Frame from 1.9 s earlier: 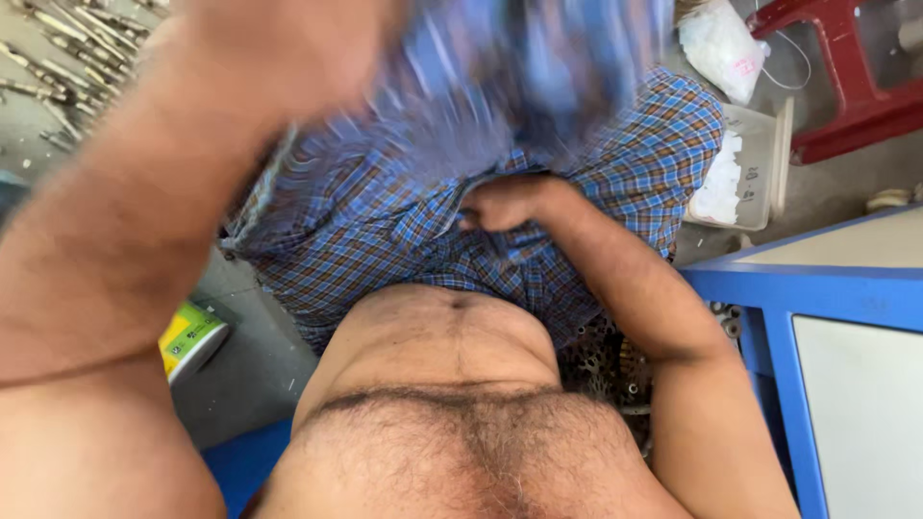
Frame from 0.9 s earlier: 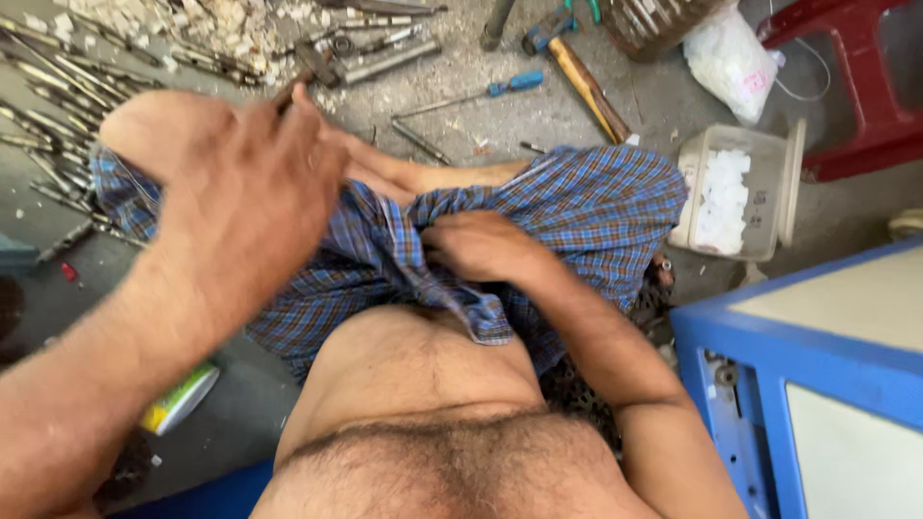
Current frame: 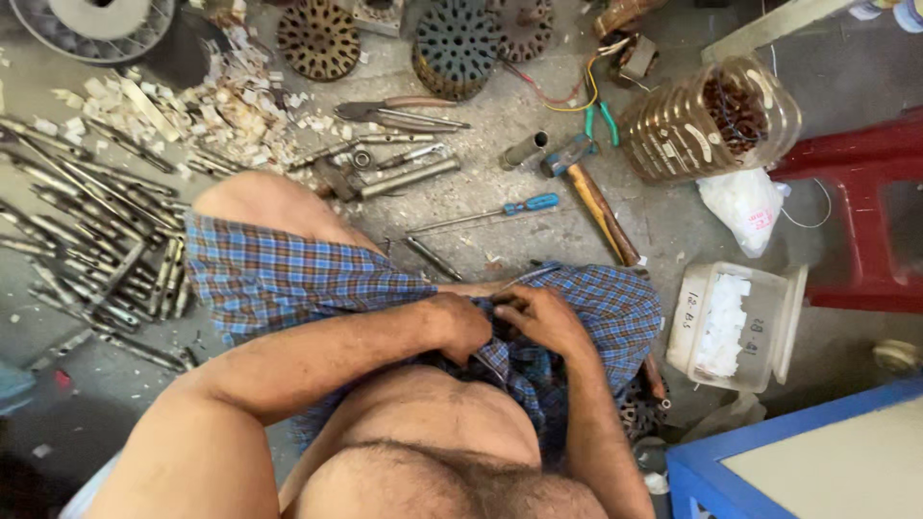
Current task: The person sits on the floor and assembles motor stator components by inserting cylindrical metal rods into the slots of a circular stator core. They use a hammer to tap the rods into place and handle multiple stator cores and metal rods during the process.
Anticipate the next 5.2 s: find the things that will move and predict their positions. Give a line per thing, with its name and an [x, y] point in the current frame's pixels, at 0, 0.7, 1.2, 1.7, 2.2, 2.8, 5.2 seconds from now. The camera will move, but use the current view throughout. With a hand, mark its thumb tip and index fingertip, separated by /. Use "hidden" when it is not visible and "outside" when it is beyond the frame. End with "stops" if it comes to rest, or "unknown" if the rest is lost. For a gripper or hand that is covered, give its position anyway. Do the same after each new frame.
blue-handled screwdriver: [508, 209] [508, 209] [490, 174] [534, 146] stops
grey steel shaft with holes: [433, 257] [422, 205] [417, 177] [427, 182] stops
left hand: [458, 365]/[462, 346] [418, 263]/[419, 260] [405, 281]/[401, 278] [401, 281]/[408, 276] [406, 292]/[408, 282] [410, 282]/[397, 269] [476, 224]/[487, 205]
right hand: [497, 312]/[495, 298] [422, 248]/[413, 235] [423, 199]/[428, 178] [409, 272]/[404, 256] [415, 264]/[413, 254] [421, 245]/[427, 231] outside

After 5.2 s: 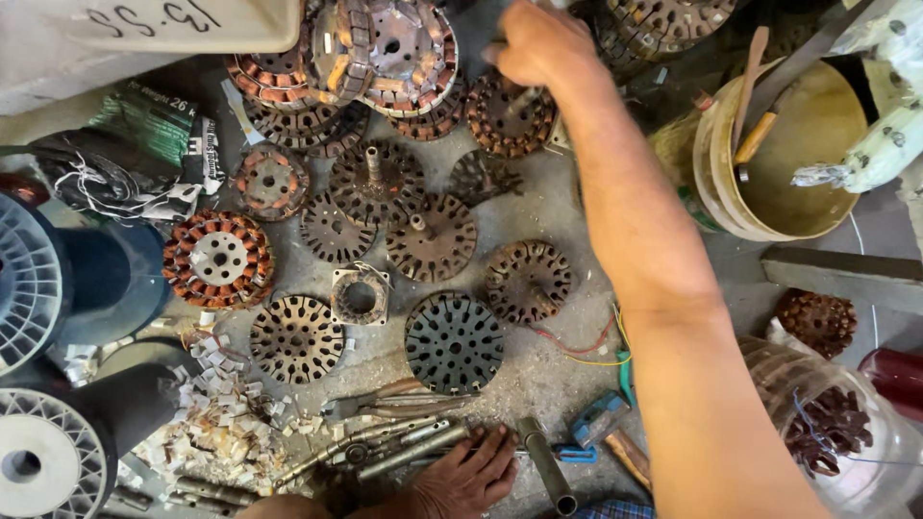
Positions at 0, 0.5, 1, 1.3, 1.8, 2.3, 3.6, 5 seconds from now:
stator core with white slot liners: hidden hidden [496, 15] outside outside outside outside outside
left hand: [497, 498]/[509, 463] [503, 489]/[517, 456] [489, 477]/[506, 445] [489, 466]/[504, 433] [490, 438]/[504, 411] outside outside outside

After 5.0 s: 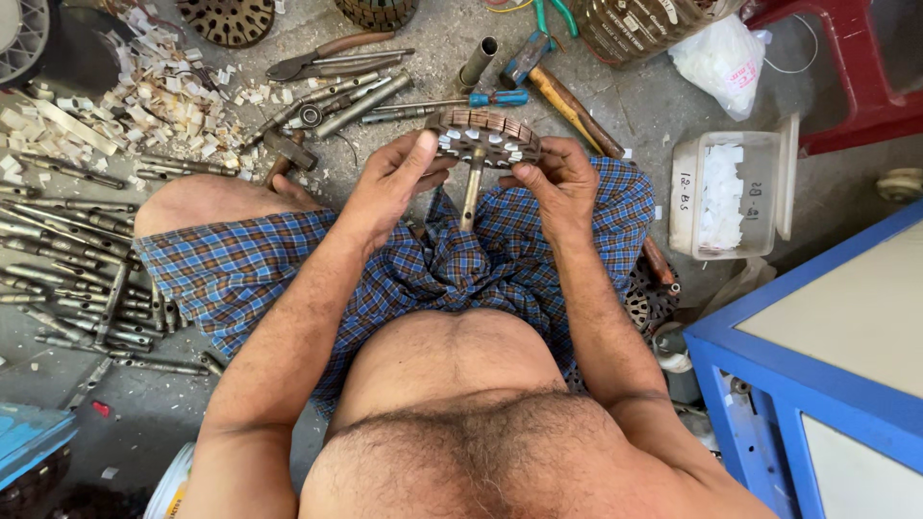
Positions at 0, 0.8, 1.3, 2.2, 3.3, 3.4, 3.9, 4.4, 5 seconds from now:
stator core with white slot liners: [483, 137] [500, 21] [498, 23] [498, 23] [507, 30] [508, 29] [510, 44] [511, 40] [508, 17]
blue-headed hammer with wooden handle: [560, 98] [560, 98] [560, 98] [560, 98] [568, 84] [577, 75] outside [589, 2] outside
rusty brownish metal shaft: [472, 195] [517, 12] [512, 14] [511, 11] [525, 8] [527, 8] hidden hidden hidden
left hand: [423, 141]/[446, 143] [461, 29]/[470, 55] [460, 30]/[468, 57] [461, 31]/[468, 53] [528, 27]/outside [527, 26]/outside [522, 31]/outside [519, 31]/[509, 1] [515, 99]/outside
right hand: [519, 168]/[532, 145] [542, 36]/[538, 29] [538, 37]/[535, 27] [536, 38]/[534, 30] [572, 104]/[583, 76] [576, 98]/[587, 69] [613, 3]/outside [586, 26]/outside [609, 7]/outside

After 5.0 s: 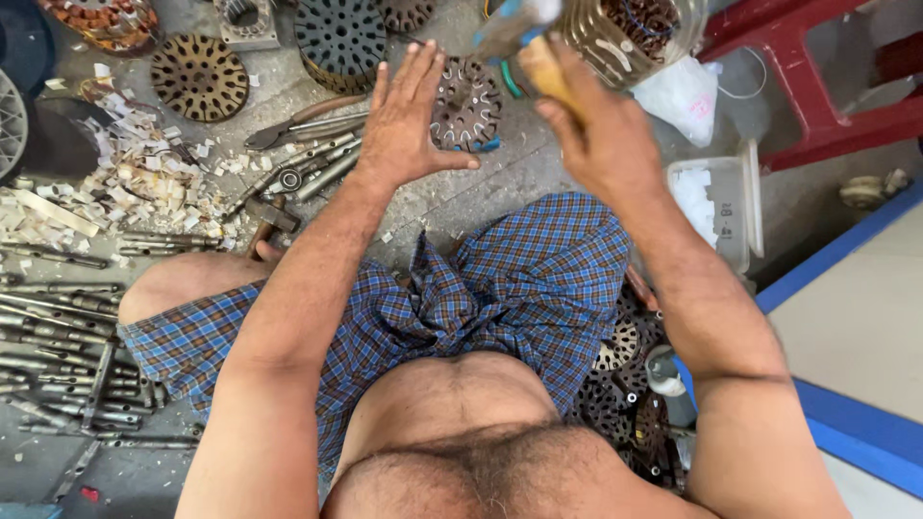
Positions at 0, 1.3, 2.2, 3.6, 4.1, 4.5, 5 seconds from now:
stator core with white slot liners: [461, 102] [461, 102] [260, 125] hidden hidden hidden hidden
blue-headed hammer with wooden handle: [545, 72] [547, 119] [524, 149] [532, 141] [512, 146] [512, 155] [518, 153]
left hand: [478, 170]/[434, 46] [476, 168]/[433, 45] [319, 166]/[216, 70] unknown
right hand: [551, 100]/[578, 34] [538, 145]/[555, 90] [529, 173]/[526, 136] [525, 168]/[537, 136] [517, 172]/[529, 145] [517, 178]/[527, 148] [506, 162]/[514, 128]

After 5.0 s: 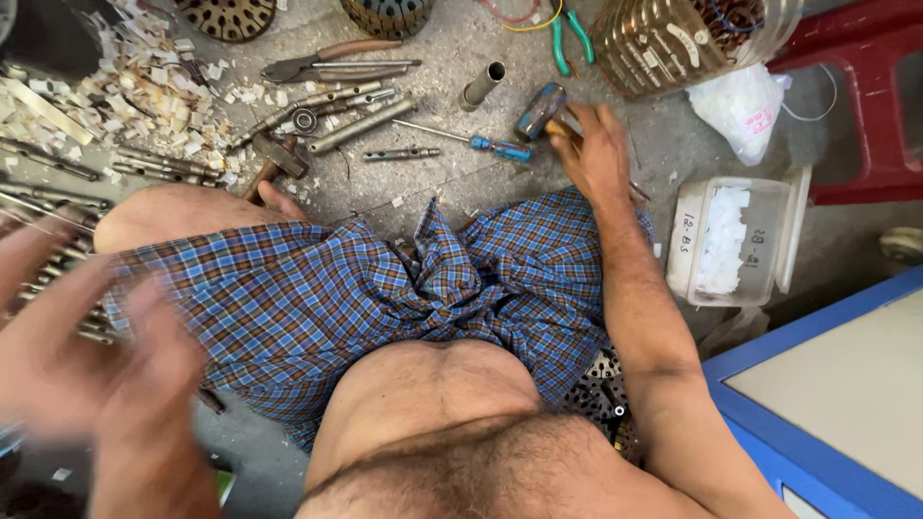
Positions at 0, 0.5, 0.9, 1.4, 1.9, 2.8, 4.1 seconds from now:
short hollow metal pipe: [482, 85] [484, 68] [537, 32] [510, 46] [482, 57] stops
grey steel shaft with holes: [399, 153] [399, 153] [399, 153] [399, 153] [399, 153] [372, 139] [417, 78]
left hand: [245, 246]/[212, 220] [292, 32]/[296, 22] [268, 2]/[272, 15] [355, 66]/[364, 54] [407, 119]/[407, 114] [426, 230]/[429, 235] [431, 77]/[390, 36]
right hand: [555, 143]/[572, 106] [480, 78]/[495, 55] [561, 50]/[570, 25] [503, 62]/[519, 39] [474, 74]/[487, 47] [417, 149]/[417, 127] [447, 110]/[441, 115]

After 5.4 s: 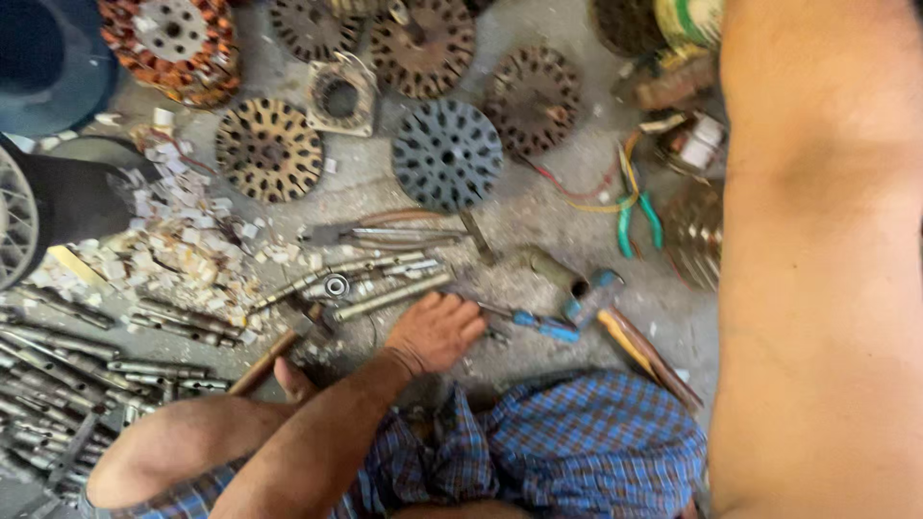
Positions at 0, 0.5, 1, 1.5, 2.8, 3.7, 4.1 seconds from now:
dark bare stator core: hidden hidden hidden [584, 416] outside [264, 514] outside
short hollow metal pipe: [554, 271] [554, 271] [554, 271] [554, 271] [554, 271] [554, 271] [526, 271]
grey steel shaft with holes: hidden hidden hidden [408, 346] outside outside outside
left hand: [472, 333]/[472, 322] [466, 335]/[473, 319] [468, 334]/[468, 320] [436, 333]/[453, 345] outside outside outside

